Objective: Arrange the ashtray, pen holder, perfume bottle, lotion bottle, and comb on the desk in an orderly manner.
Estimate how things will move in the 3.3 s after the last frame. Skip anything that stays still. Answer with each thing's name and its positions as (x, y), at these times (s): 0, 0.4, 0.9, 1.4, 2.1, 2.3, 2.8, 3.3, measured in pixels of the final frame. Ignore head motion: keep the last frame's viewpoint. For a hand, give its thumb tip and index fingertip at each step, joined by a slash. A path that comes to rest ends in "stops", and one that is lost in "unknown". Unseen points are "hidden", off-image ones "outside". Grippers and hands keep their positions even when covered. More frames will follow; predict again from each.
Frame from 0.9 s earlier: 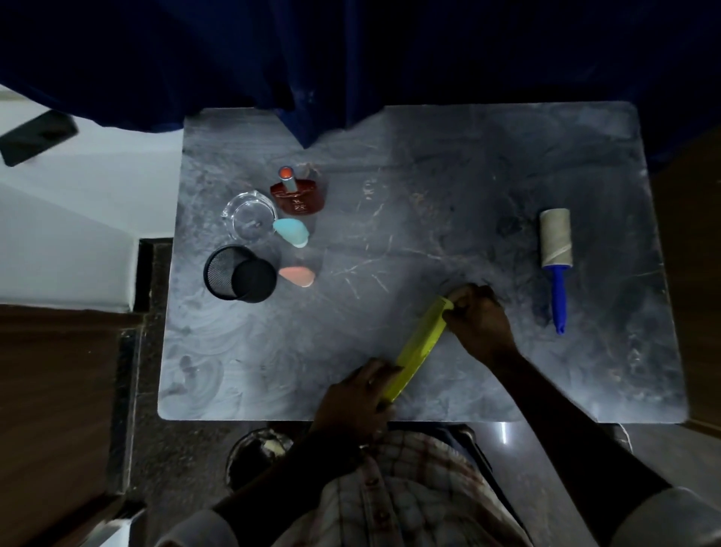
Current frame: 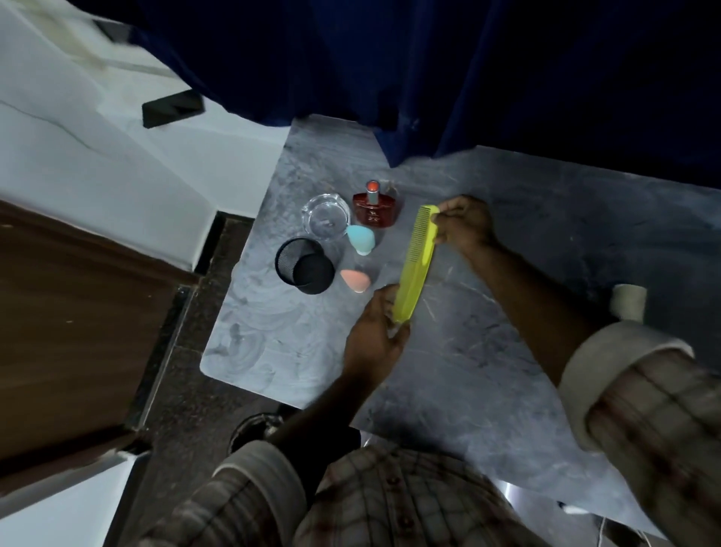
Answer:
lint roller with blue handle: (626, 317) (626, 317) (626, 317) (626, 317) (636, 344) (634, 342) (476, 293) (445, 281)
left hand: (408, 326)/(398, 289) (405, 320)/(389, 296) (398, 322)/(388, 299) (472, 349)/(479, 333) (556, 392)/(565, 369) (575, 397)/(575, 373) (454, 346)/(463, 320) (427, 327)/(441, 311)
right hand: (433, 221)/(440, 216) (424, 228)/(428, 224) (436, 228)/(438, 227) (619, 351)/(622, 349) (608, 378)/(622, 388) (602, 380)/(613, 388) (461, 327)/(471, 337) (436, 310)/(447, 318)

